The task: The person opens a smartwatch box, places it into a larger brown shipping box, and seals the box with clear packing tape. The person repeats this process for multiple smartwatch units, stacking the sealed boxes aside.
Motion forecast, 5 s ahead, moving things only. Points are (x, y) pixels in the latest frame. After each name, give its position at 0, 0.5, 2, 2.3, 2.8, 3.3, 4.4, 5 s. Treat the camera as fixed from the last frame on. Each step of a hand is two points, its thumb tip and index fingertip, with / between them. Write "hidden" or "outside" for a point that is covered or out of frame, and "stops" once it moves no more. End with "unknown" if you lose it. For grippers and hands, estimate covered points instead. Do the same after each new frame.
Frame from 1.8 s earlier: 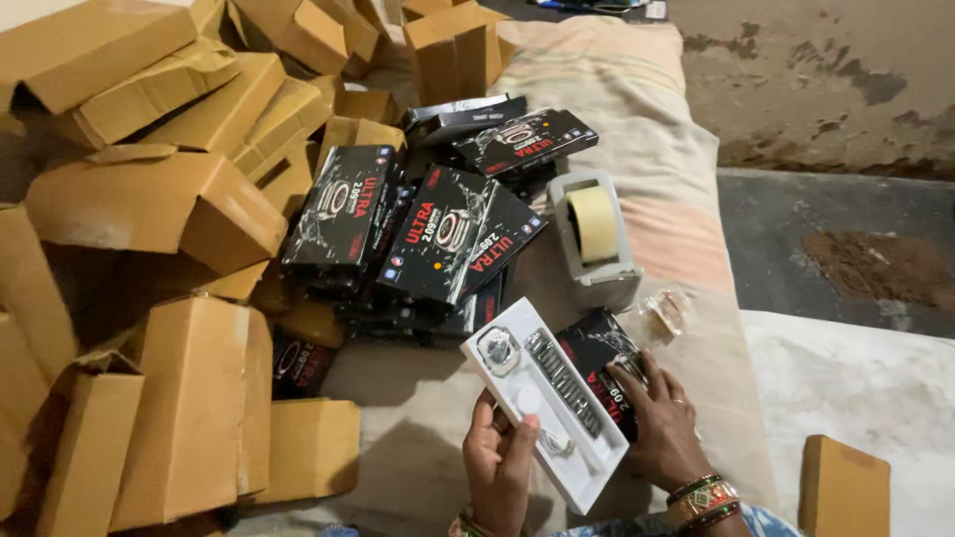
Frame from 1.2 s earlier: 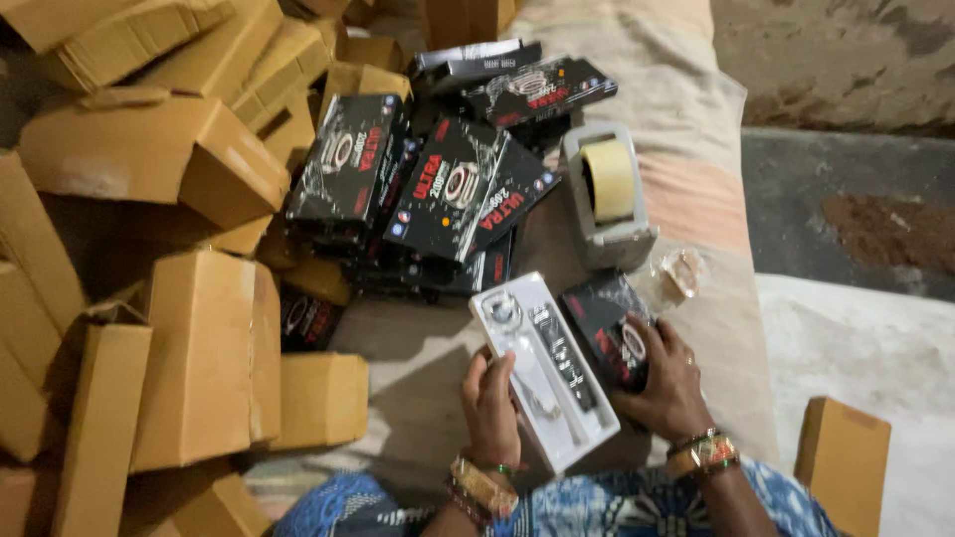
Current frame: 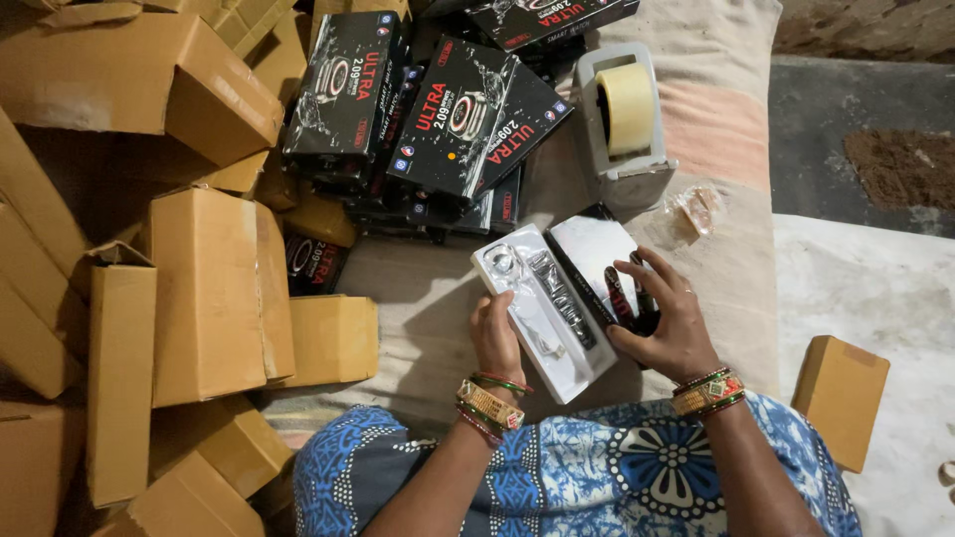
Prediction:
white tray with black-strap smartwatch: (545, 313) (540, 317) (536, 340) (529, 337) hidden hidden hidden hidden
black ULTRA smartwatch box: (601, 272) (605, 275) (549, 307) (539, 297) (542, 310) (548, 315) (580, 316) (579, 325)
brown cardboard shipping box: (218, 295) (218, 295) (218, 295) (218, 295) (218, 295) (218, 295) (218, 295) (255, 313)
left hand: (502, 292)/(516, 299) (500, 296)/(516, 296) (496, 286)/(526, 279) (502, 284)/(529, 282) (479, 272)/(495, 258) (498, 264)/(501, 268) (352, 309)/(309, 297) (290, 367)/(214, 361)
right hand: (616, 333)/(619, 264) (609, 340)/(624, 260) (559, 364)/(572, 302) (547, 366)/(556, 299) (550, 390)/(551, 307) (558, 396)/(547, 315) (616, 324)/(620, 312) (618, 332)/(618, 315)

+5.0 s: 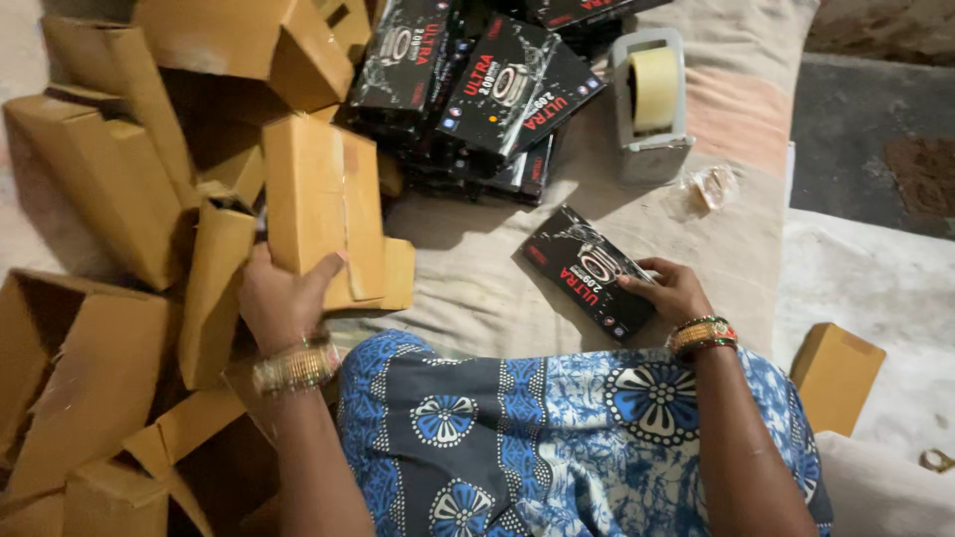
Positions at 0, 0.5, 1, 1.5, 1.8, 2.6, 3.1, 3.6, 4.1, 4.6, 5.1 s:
black ULTRA smartwatch box: (591, 273) (700, 265) (695, 176) (611, 247) (561, 281) (550, 283) (526, 270) (570, 307) (559, 284) (555, 286) (588, 279)
brown cardboard shipping box: (324, 212) (585, 300) (590, 312) (582, 350) (582, 364) (564, 329) (568, 330) (573, 312) (580, 302) (568, 287) (586, 277)
left hand: (348, 256)/(289, 247) (546, 332)/(545, 261) (558, 248)/(538, 266) (551, 298)/(528, 275) (537, 296)/(525, 255) (520, 296)/(525, 247) (494, 284)/(507, 239) (489, 253)/(511, 239) (517, 255)/(528, 244) (505, 277)/(499, 258) (506, 275)/(500, 246)
right hand: (624, 280)/(628, 268) (734, 283)/(752, 265) (729, 243)/(721, 214) (595, 297)/(585, 267) (579, 316)/(569, 291) (598, 302)/(598, 278) (564, 301)/(569, 282) (619, 331)/(617, 301) (606, 319)/(584, 296) (577, 307)/(603, 291) (677, 283)/(696, 245)

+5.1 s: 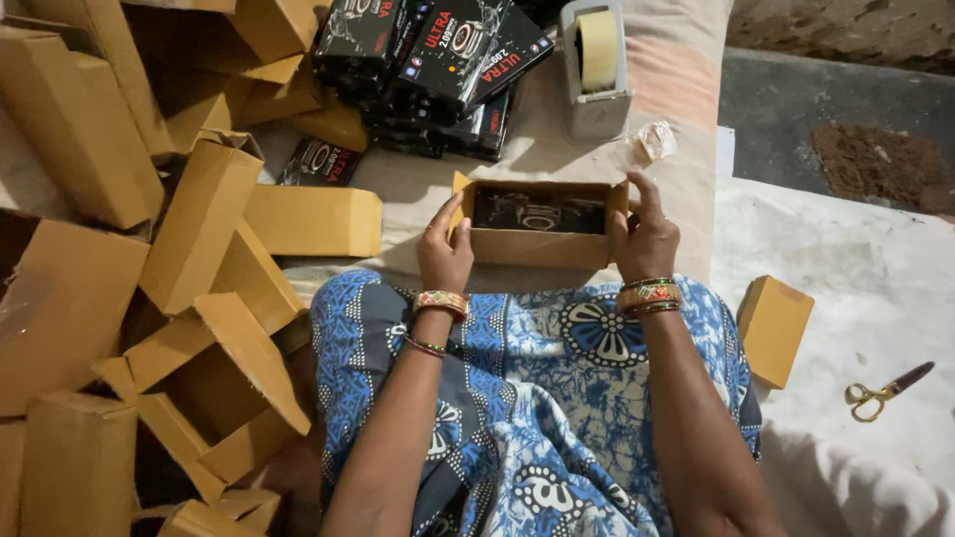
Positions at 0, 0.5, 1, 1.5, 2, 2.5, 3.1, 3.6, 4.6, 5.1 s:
brown cardboard shipping box: (539, 225) (535, 223) (534, 227) (538, 229) (540, 228) (539, 228) (534, 224) (479, 225) stops
grey tape dispenser with tape roll: (597, 67) (597, 67) (597, 67) (597, 67) (597, 67) (597, 67) (597, 67) (597, 67) (573, 80) (578, 92)
left hand: (464, 221)/(456, 193) (490, 218)/(472, 202) (490, 239)/(479, 205) (494, 241)/(466, 193) (502, 222)/(490, 203) (493, 222)/(458, 172) (486, 214)/(481, 197) (452, 220)/(446, 209) stops
right hand: (617, 214)/(629, 175) (597, 216)/(599, 195) (595, 232)/(594, 191) (577, 236)/(592, 181) (558, 243)/(587, 192) (588, 234)/(629, 175) (581, 229)/(593, 192) (533, 218)/(545, 188) (566, 148)/(629, 114) (626, 136)/(622, 139)

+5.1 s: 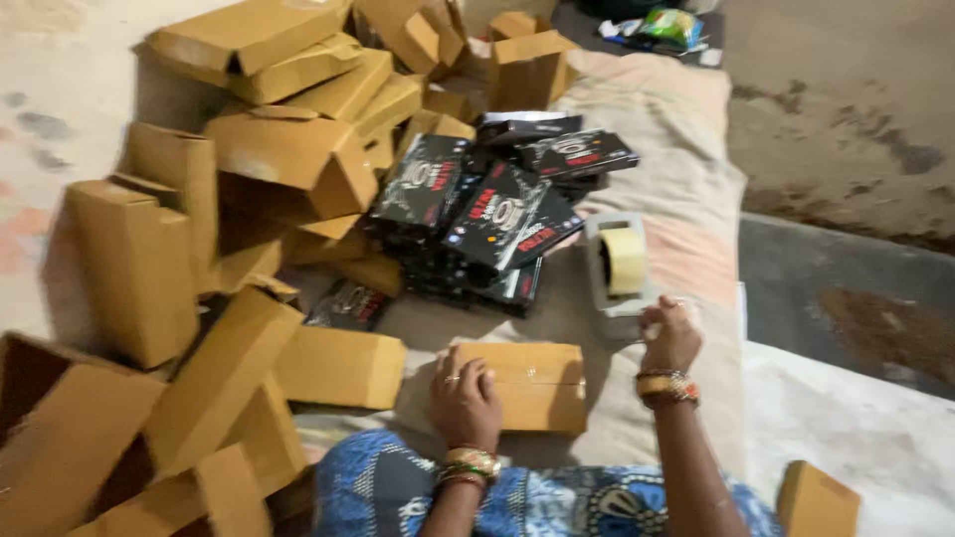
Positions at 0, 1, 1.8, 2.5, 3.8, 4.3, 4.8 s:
brown cardboard shipping box: (516, 386) (512, 377) (514, 377) (526, 384) (545, 380) (532, 397) (521, 373)
left hand: (489, 371)/(482, 362) (488, 365)/(472, 357) (492, 366)/(470, 355) (467, 365)/(451, 351) (426, 359)/(465, 355) (471, 369)/(467, 383) (471, 374)/(455, 361)
right hand: (659, 302)/(656, 304) (598, 351)/(597, 347) (528, 383)/(571, 306) (478, 391)/(488, 345) (637, 357)/(617, 349) (617, 378)/(611, 371) (568, 381)/(577, 349)

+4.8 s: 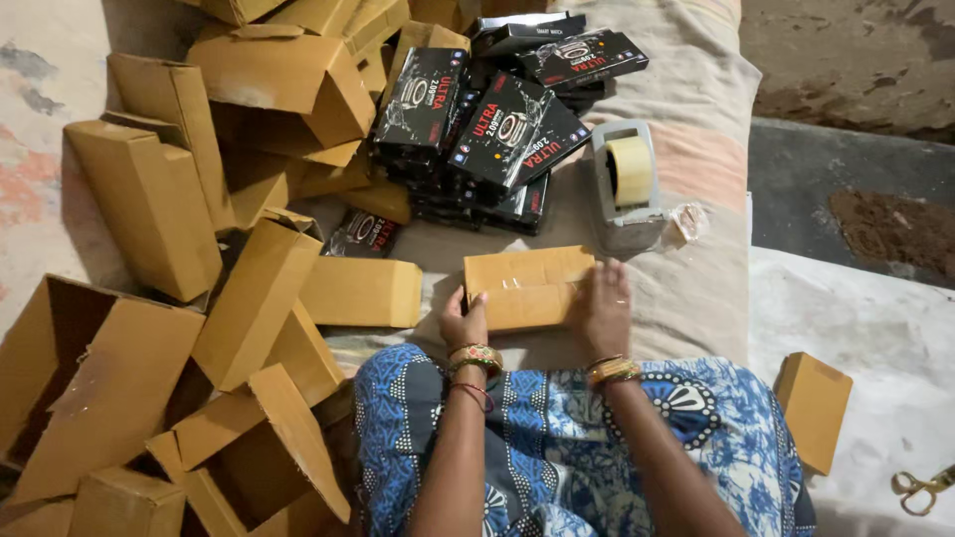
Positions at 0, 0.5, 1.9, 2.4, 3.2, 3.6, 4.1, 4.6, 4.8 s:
brown cardboard shipping box: (530, 289) (530, 288) (542, 285) (540, 297) (542, 294) (532, 299) (553, 303) (848, 304) (831, 372)
left hand: (482, 293)/(466, 283) (472, 280)/(473, 291) (492, 276)/(478, 274) (460, 270)/(470, 272) (478, 274)/(479, 279) (479, 278)/(478, 293) (488, 278)/(465, 267) (421, 287)/(422, 296) (393, 287)/(374, 302)
right hand: (574, 293)/(583, 263) (535, 273)/(543, 238) (582, 248)/(600, 247) (622, 272)/(618, 275) (490, 309)/(493, 272) (563, 289)/(576, 256) (603, 280)/(609, 258) (913, 351)/(889, 333) (868, 394)/(865, 390)

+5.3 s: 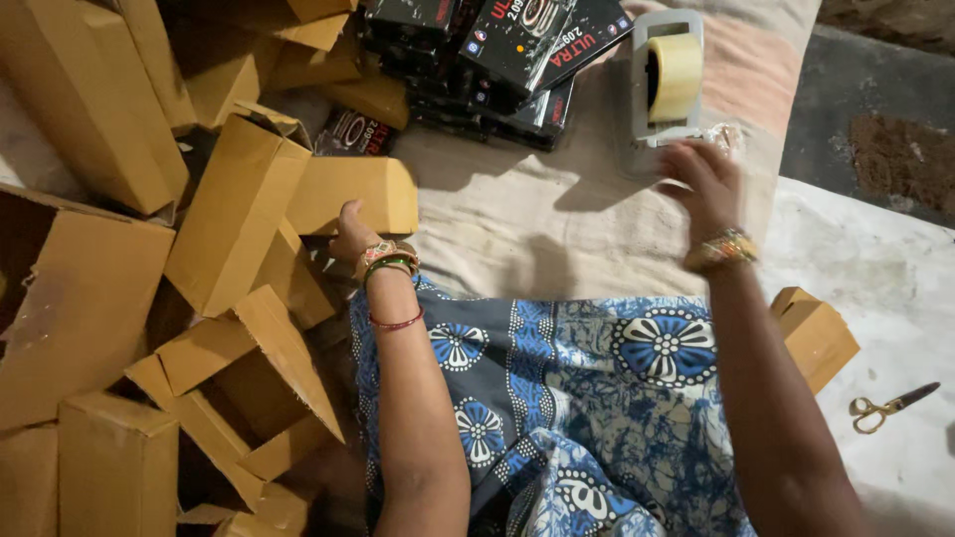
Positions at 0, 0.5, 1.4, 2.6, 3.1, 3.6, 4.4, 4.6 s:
black ULTRA smartwatch box with orange dot: (519, 28) (488, 37) (566, 216) (579, 209) (575, 205) (606, 192) (622, 191) (625, 189)
white tray with orange-strap smartwatch: hidden hidden hidden (565, 234) (553, 226) (546, 227) (476, 174) (470, 171)
narrow yellow-brown cardboard box: (352, 194) (353, 176) (366, 177) stops
left hand: (355, 204)/(358, 211) (412, 191)/(418, 199) (531, 200)/(542, 204) (554, 214)/(551, 211) (542, 214)/(541, 212) (524, 210)/(519, 204) (442, 175)/(430, 168) (434, 174)/(426, 165)
right hand: (684, 155)/(679, 151) (466, 69)/(543, 17) (567, 264)/(576, 209) (576, 250)/(582, 202) (579, 244)/(584, 199) (634, 209)/(609, 200) (663, 205)/(607, 205) (664, 205)/(605, 205)

